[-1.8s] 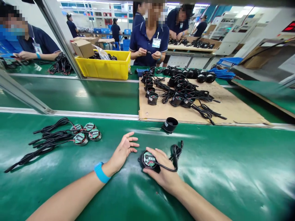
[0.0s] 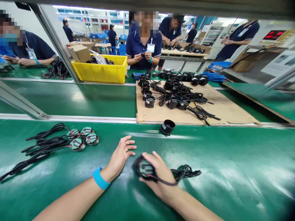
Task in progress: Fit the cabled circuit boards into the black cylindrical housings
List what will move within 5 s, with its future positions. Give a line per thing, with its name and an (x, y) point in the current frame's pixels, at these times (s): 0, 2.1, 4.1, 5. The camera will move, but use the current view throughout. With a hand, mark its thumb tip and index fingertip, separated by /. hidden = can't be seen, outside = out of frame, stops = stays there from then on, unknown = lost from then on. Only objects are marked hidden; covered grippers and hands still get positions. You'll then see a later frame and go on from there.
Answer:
black housing with cabled circuit board: (145, 168) (157, 117) (175, 112) (175, 112)
round circuit board with cable: (77, 145) (77, 145) (78, 153) (151, 171)
left hand: (124, 138)/(131, 137) (161, 129)/(160, 113) (79, 158)/(76, 154) (137, 179)/(144, 174)
right hand: (142, 176)/(145, 155) (195, 136)/(189, 128) (160, 160)/(159, 156) (142, 183)/(148, 166)

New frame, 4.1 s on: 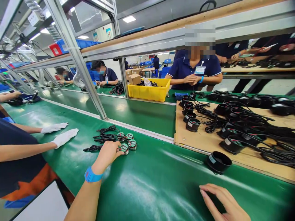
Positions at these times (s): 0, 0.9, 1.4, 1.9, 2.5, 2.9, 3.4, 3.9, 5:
round circuit board with cable: (124, 149) (191, 196) (193, 198) outside (291, 203) (209, 193) (199, 194) (204, 184) (194, 183)
black cylindrical housing: (218, 163) (218, 163) (218, 163) (218, 163) (203, 185) (186, 201) (189, 200) (195, 188) (191, 189)
left hand: (123, 153)/(121, 148) (171, 200)/(179, 199) (165, 193)/(172, 192) (223, 187)/(220, 163) (211, 209)/(212, 181) outside/(197, 196) outside/(197, 196) (185, 192)/(184, 163) (175, 168)/(174, 155)
right hand: (204, 195)/(202, 190) (175, 209)/(184, 193) (179, 217)/(185, 199) outside (270, 206)/(276, 193) (197, 215)/(203, 189) (189, 209)/(192, 190) (199, 202)/(206, 184) (188, 197)/(194, 177)

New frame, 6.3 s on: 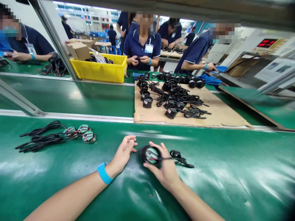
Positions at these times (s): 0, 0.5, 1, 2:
round circuit board with cable: (152, 155) (147, 151) (150, 153) (176, 107)
black cylindrical housing: (149, 155) (146, 153) (148, 154) (175, 109)
left hand: (132, 138)/(136, 138) (153, 170)/(144, 144) (149, 161)/(150, 149) (165, 105)/(164, 97)
right hand: (145, 161)/(149, 144) (160, 169)/(160, 166) (175, 152)/(173, 148) (191, 105)/(189, 104)

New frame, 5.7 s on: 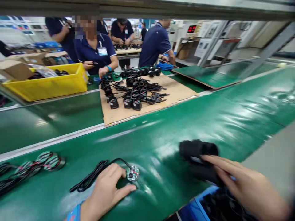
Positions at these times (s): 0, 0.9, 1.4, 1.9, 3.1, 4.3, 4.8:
round circuit board with cable: (133, 174) (130, 175) (126, 177) (170, 169) (121, 174) (121, 175) (120, 177)
black cylindrical housing: (203, 171) (117, 141) (117, 141) (117, 139) (120, 176) (120, 177) (118, 178)
black cylindrical housing: (186, 150) (104, 139) stops
black cylindrical housing: (196, 148) (116, 127) stops
black cylindrical housing: (210, 151) (126, 132) stops
left hand: (135, 186)/(125, 178) (135, 200)/(122, 172) (129, 205)/(118, 174) (121, 147)/(115, 140) (124, 191)/(123, 158) (110, 204)/(114, 154) (95, 191)/(107, 147)
right hand: (198, 160)/(187, 153) (135, 194)/(125, 173) (124, 196)/(128, 172) (164, 157)/(152, 154) (116, 194)/(118, 171) (120, 196)/(114, 163) (118, 192)/(112, 167)

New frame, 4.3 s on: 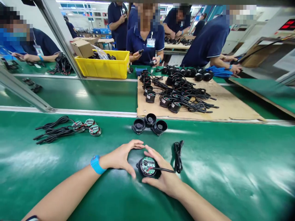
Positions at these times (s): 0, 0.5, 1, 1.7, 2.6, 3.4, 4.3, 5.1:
round circuit board with cable: (148, 166) (150, 167) (147, 159) (146, 160) (157, 159) (144, 159) (154, 100) (157, 101)
black cylindrical housing: (147, 167) (148, 168) (147, 160) (145, 162) (154, 159) (144, 160) (153, 102) (156, 103)
left hand: (136, 185)/(144, 144) (129, 168)/(139, 135) (129, 167)/(139, 134) (129, 163)/(138, 133) (130, 159)/(138, 134) (147, 178)/(145, 147) (157, 110)/(156, 98) (151, 106)/(151, 95)
right hand: (143, 183)/(145, 152) (143, 179)/(146, 155) (143, 173)/(148, 147) (141, 174)/(143, 153) (145, 166)/(151, 146) (139, 172)/(145, 145) (197, 114)/(196, 107) (178, 122)/(177, 120)

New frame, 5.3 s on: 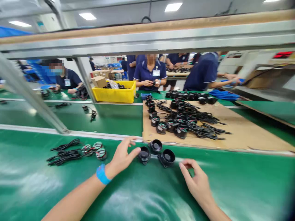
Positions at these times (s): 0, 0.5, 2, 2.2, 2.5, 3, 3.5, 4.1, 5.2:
black cylindrical housing: (144, 155) (144, 155) (144, 155) (146, 155) (154, 193) (152, 203) (155, 203) (156, 200) hidden
round circuit board with cable: (100, 153) (100, 157) hidden outside (172, 190) (156, 197) (155, 198) (156, 196) hidden
round circuit board with cable: (86, 109) (86, 109) (86, 109) (86, 109) (86, 109) (86, 109) (86, 109) (86, 109) (121, 108)
left hand: (141, 150)/(140, 140) (99, 159)/(100, 149) (146, 174)/(138, 144) (150, 169)/(146, 146) (156, 220)/(159, 182) outside/(159, 189) outside/(161, 190) outside/(160, 186) (123, 110)/(120, 105)
right hand: (180, 166)/(181, 166) (160, 192)/(162, 193) outside outside/(194, 204) (169, 207)/(171, 181) (150, 216)/(156, 189) (154, 208)/(156, 190) (153, 205)/(155, 190) unknown

